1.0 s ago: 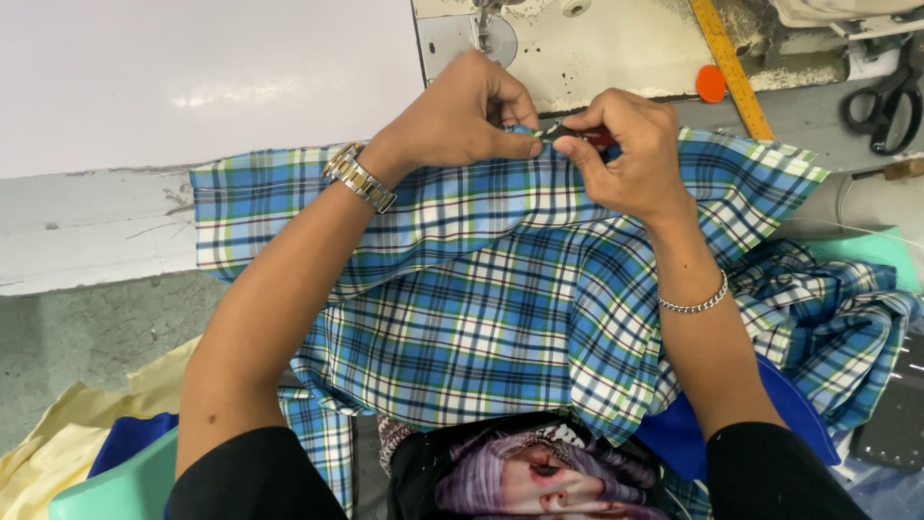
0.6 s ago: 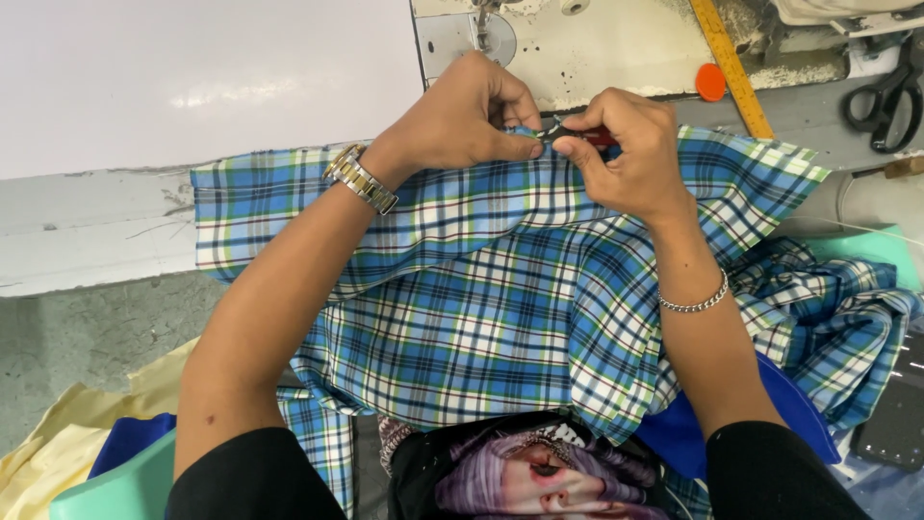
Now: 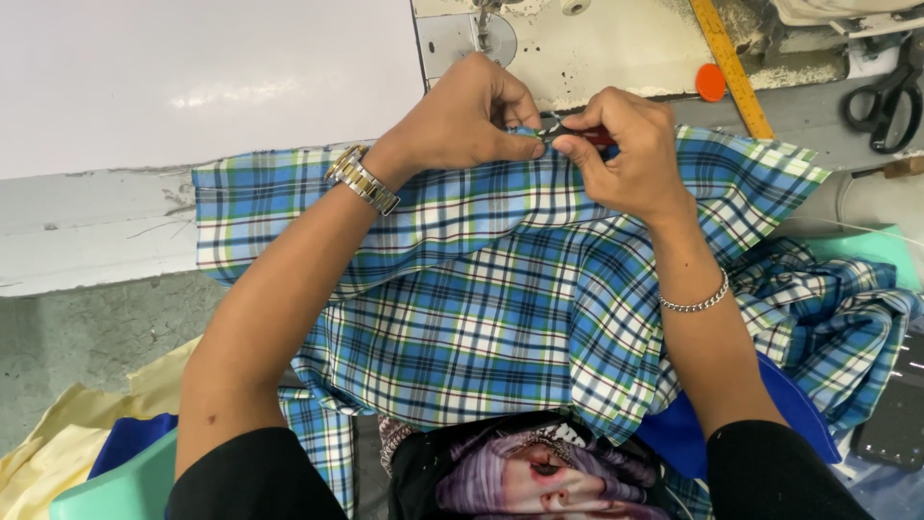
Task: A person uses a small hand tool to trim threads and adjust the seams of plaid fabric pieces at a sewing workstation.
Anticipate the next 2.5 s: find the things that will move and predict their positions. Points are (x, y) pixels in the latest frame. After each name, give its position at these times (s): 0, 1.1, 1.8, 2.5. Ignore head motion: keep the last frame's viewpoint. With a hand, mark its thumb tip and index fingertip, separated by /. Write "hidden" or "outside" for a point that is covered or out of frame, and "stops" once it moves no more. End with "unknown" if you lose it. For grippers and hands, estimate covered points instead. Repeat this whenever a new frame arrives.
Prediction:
right hand: (553, 144)/(579, 132) (548, 148)/(574, 133) (541, 148)/(559, 131) (542, 148)/(565, 134)

